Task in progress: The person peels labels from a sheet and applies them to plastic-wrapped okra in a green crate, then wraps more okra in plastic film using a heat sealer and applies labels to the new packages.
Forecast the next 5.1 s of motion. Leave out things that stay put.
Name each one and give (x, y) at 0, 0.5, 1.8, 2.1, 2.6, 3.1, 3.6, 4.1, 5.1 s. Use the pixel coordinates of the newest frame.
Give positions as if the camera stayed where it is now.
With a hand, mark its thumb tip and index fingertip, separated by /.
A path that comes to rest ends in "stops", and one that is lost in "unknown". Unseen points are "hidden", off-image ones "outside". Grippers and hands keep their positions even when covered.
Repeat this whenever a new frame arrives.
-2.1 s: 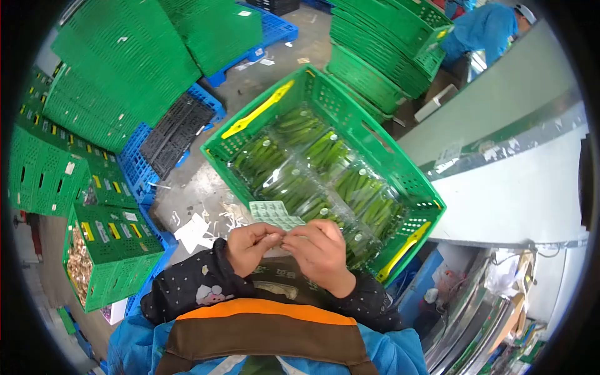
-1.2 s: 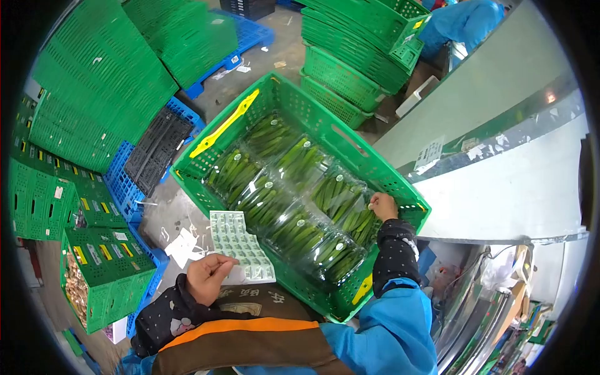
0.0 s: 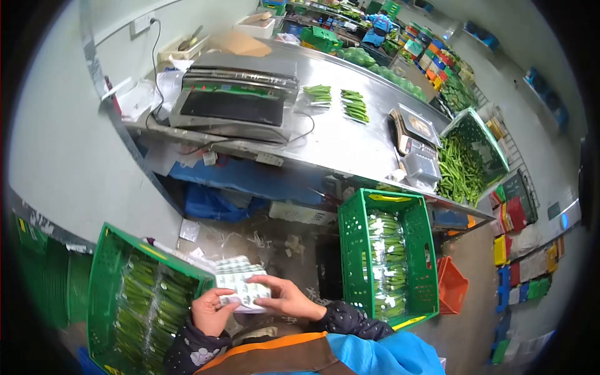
sheet of small green-and-white stickers: (241, 283) (312, 206) (324, 136) stops
roll of white printed labels: (397, 175) (397, 175) (352, 158) (349, 157) (359, 162) (361, 170) (359, 167) (355, 170) (352, 161)
left hand: (236, 306)/(232, 293) (315, 209)/(317, 201) (359, 151)/(360, 143) (359, 143)/(364, 140) (363, 148)/(376, 136) (367, 153)/(370, 145) (369, 157)/(372, 142) (370, 158)/(376, 141) (360, 157)/(363, 149)
right hand: (257, 301)/(248, 281) (339, 209)/(337, 195) (366, 148)/(370, 129) (363, 149)/(370, 139) (362, 150)/(364, 145) (371, 154)/(376, 145) (372, 153)/(370, 150) (366, 163)/(365, 155) (367, 156)/(375, 145)

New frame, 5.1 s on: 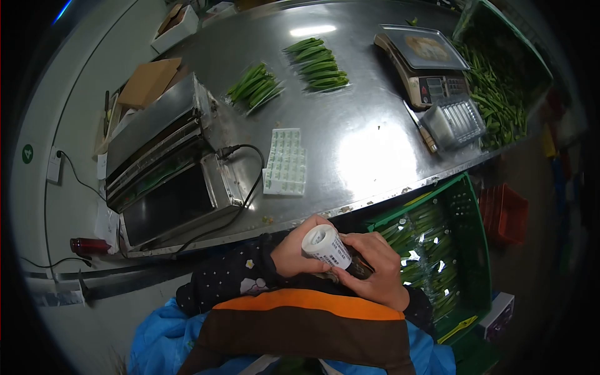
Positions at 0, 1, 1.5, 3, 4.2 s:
roll of white printed labels: (325, 246) (333, 246) (339, 247) (328, 259) (328, 257)
left hand: (327, 270)/(333, 234) (335, 258)/(337, 225) (325, 268)/(335, 232) (331, 275)/(329, 245) (332, 266)/(329, 238)
right hand: (340, 266)/(349, 238) (333, 266)/(343, 227) (351, 268)/(346, 231) (338, 266)/(337, 251) (347, 259)/(343, 266)

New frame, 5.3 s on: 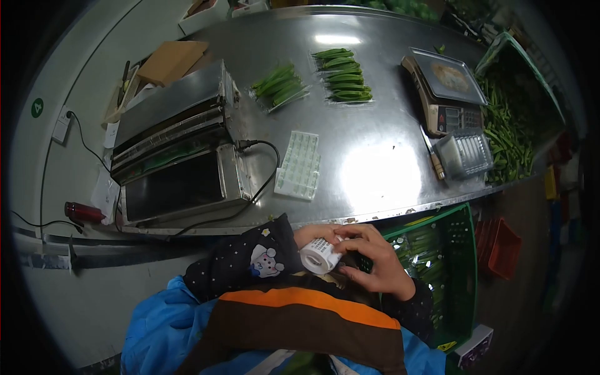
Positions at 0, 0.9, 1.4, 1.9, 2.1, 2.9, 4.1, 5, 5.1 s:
roll of white printed labels: (321, 255) (302, 248) (285, 243) (285, 256) (282, 258) (295, 270) (299, 253) (267, 255) (281, 255)
white printed label: hidden hidden hidden hidden hidden hidden (332, 290) (406, 252) (405, 250)
left hand: (335, 239)/(345, 241) (300, 248)/(326, 241) (280, 243)/(299, 238) (280, 253)/(298, 251) (280, 259)/(300, 258) (299, 273)/(321, 259) (299, 257)/(306, 237) (260, 254)/(288, 259) (271, 251)/(311, 270)
right hand: (349, 265)/(347, 244) (356, 276)/(360, 264) (349, 280)/(349, 254) (347, 281)/(345, 256) (340, 275)/(339, 240) (331, 287)/(319, 275) (341, 291)/(322, 289) (411, 245)/(412, 242) (399, 243)/(402, 239)

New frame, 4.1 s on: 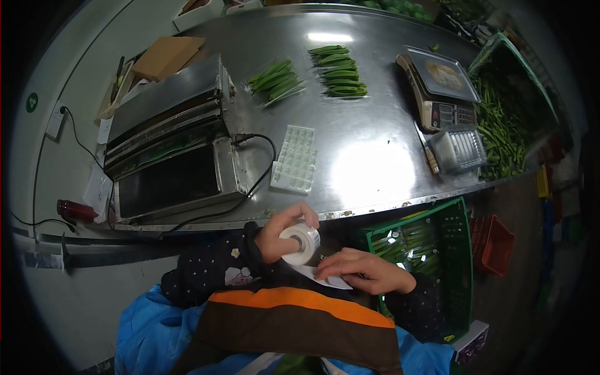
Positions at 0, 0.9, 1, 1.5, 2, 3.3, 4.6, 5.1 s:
roll of white printed labels: (300, 244) (269, 246) (284, 244) (260, 256) (282, 266) (347, 299) (326, 292) (174, 245)
long strip of white labels: hidden hidden hidden hidden hidden hidden (362, 308) (372, 260)
white printed label: (335, 280) (407, 241) (405, 239) (354, 236) (334, 245) (402, 246) (408, 259) (408, 259)
left hand: (300, 248)/(307, 226) (262, 244)/(290, 250) (274, 240)/(314, 259) (258, 250)/(308, 268) (272, 264)/(328, 264) (354, 300)/(365, 283) (322, 298)/(332, 254) (173, 263)/(162, 205)
right hand: (344, 282)/(325, 279) (411, 234)/(411, 232) (399, 233)/(402, 228) (366, 250)/(364, 226) (341, 286)/(350, 253) (401, 244)/(404, 244) (384, 309)/(386, 303) (525, 253)/(529, 243)

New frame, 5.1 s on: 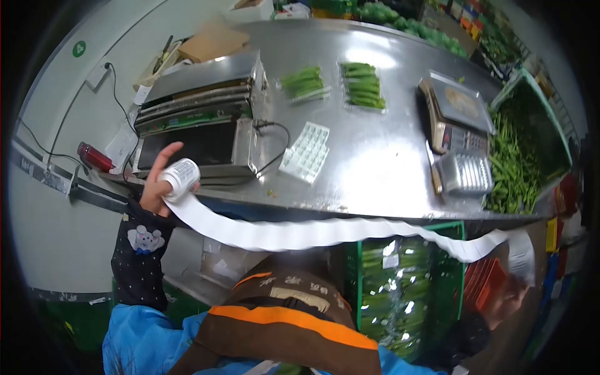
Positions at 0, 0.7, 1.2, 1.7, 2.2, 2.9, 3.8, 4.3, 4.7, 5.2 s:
roll of white printed labels: (179, 178) (155, 79) (146, 114) (148, 142) (131, 151) (157, 217) hidden hidden hidden hidden
long strip of white labels: (347, 230) (239, 246) (196, 257) (207, 240) (199, 234) (234, 271) hidden hidden (225, 228) (304, 280)
left hand: (173, 189)/(181, 144) (125, 117)/(169, 18) (126, 152)/(149, 47) (134, 132)/(182, 108) (114, 153)/(143, 117) (154, 214)/(159, 179) unknown
right hand: (518, 281)/(525, 271) (290, 263)/(299, 254) (224, 230)/(220, 225) (204, 188)/(200, 185) (217, 207)/(217, 212) (219, 194)/(210, 191) unknown

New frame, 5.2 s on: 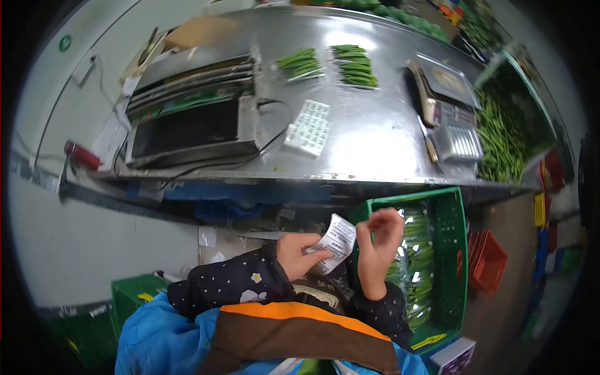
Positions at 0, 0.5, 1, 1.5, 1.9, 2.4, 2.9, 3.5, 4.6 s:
long strip of white labels: (333, 245) (346, 257) (375, 286) (378, 289) (360, 278) (383, 285) (380, 281) (352, 257) (373, 262)
white printed label: hidden (357, 282) (406, 278) (426, 269) (398, 268) stops
left hand: (325, 253)/(330, 244) (345, 285)/(355, 279) (375, 295)/(398, 281) (379, 291)/(388, 282) (363, 278)/(364, 273) (388, 284)/(382, 279) (384, 285)/(381, 278) (351, 266)/(350, 261) (372, 268)/(374, 263)
right hand: (365, 223)/(373, 218) (369, 281)/(367, 278) (403, 294)/(415, 282) (432, 268)/(433, 267) (400, 266)/(404, 264) (411, 276)/(411, 267) (441, 237)/(441, 235) (429, 223)/(432, 217) (435, 256)/(436, 255)

